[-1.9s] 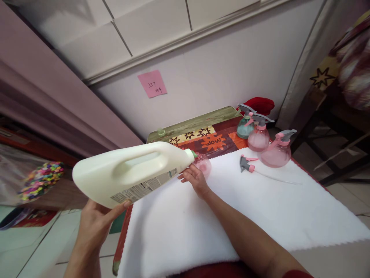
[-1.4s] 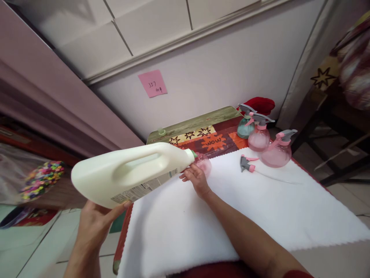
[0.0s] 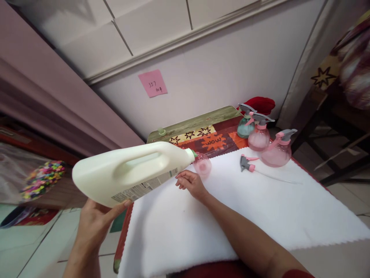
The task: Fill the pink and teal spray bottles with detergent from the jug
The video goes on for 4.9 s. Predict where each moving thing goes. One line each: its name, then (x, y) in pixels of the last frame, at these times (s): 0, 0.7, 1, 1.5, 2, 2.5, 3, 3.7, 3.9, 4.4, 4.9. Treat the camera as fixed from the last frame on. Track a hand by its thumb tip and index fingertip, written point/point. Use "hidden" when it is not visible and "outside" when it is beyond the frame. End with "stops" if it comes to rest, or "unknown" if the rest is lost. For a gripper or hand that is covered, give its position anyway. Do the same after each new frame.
right hand: (178, 179)/(178, 180) (181, 176)/(179, 174) (176, 189)/(176, 186) (176, 192)/(175, 188) (177, 192)/(176, 187) (177, 193)/(176, 187) (177, 192)/(176, 187) (180, 176)/(179, 175) (184, 174)/(183, 169) stops

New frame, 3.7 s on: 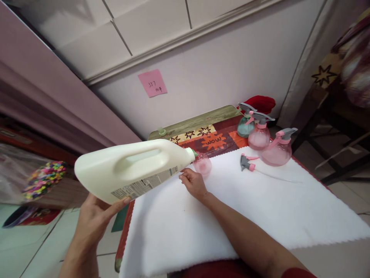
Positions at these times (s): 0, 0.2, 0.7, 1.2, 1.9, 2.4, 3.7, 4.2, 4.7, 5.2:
right hand: (181, 176)/(179, 174) (184, 173)/(183, 168) (183, 175)/(184, 167) (183, 175)/(184, 166) (182, 176)/(182, 166) stops

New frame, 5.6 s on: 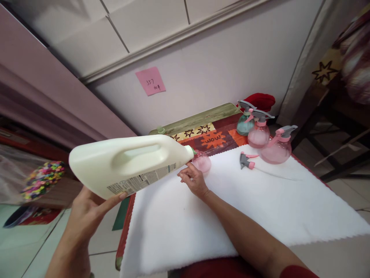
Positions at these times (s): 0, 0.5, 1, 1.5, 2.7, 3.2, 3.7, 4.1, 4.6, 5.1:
left hand: (125, 195)/(117, 179) (125, 194)/(116, 178) (125, 193)/(116, 177) (124, 193)/(116, 175) (125, 191)/(118, 176) (124, 192)/(118, 173) (124, 190)/(117, 175) (125, 188)/(118, 169) (123, 191)/(117, 172) (125, 188)/(118, 172)

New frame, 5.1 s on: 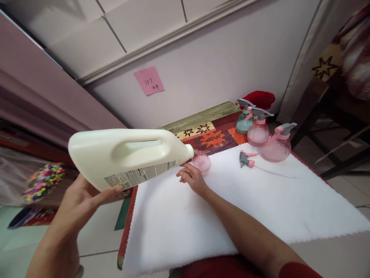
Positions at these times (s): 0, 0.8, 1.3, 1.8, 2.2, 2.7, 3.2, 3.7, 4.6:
white detergent jug: (129, 160) (129, 157) (130, 155) (130, 154) (130, 153) (130, 151) (131, 148) (133, 143) (141, 126)
left hand: (124, 188)/(117, 173) (123, 189)/(116, 164) (124, 187)/(117, 163) (124, 189)/(115, 159) (125, 184)/(115, 157) (124, 180)/(115, 156) (126, 176)/(117, 153) (125, 173)/(118, 148) (123, 155)/(120, 127)
right hand: (180, 173)/(179, 167) (174, 190)/(174, 185) stops

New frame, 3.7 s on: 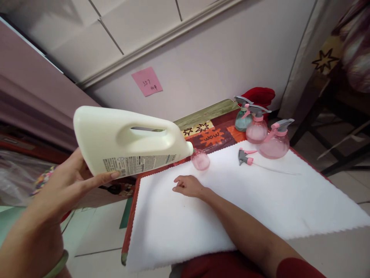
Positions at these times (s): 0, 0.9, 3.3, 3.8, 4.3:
white detergent jug: (129, 144) (137, 127) (149, 108) (112, 169) (155, 179)
left hand: (122, 173)/(115, 150) (119, 156)/(117, 128) (128, 131)/(129, 106) (118, 198)/(108, 184) (166, 209)/(160, 190)
right hand: (174, 190)/(174, 184) (174, 190)/(174, 184) (173, 189)/(174, 184) (173, 190)/(172, 178) (162, 206)/(168, 178)

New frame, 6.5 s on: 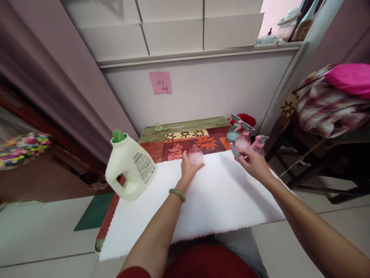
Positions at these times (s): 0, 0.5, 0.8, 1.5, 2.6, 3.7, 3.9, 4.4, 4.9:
pink spray bottle body: (196, 156) (193, 164) (192, 170) (188, 172) (190, 174) (192, 179) (190, 178) (192, 174) (191, 174)
grey and pink spray head with tube: (237, 151) (259, 107) (222, 112) (214, 123) (202, 145) (205, 149) (204, 150) (208, 149) (210, 151)
left hand: (203, 163)/(188, 151) (200, 173)/(186, 162) (189, 175)/(188, 166) (175, 169)/(187, 167) (172, 173)/(196, 175) (172, 173)/(199, 175) (172, 171)/(198, 174) (194, 187)/(181, 167) (176, 170)/(196, 169)
right hand: (236, 157)/(236, 155) (257, 114)/(255, 114) (216, 120)/(217, 118) (208, 128)/(210, 128) (200, 150)/(198, 148) (200, 155)/(197, 159) (198, 156)/(194, 158) (201, 153)/(198, 156) (199, 156)/(198, 160)

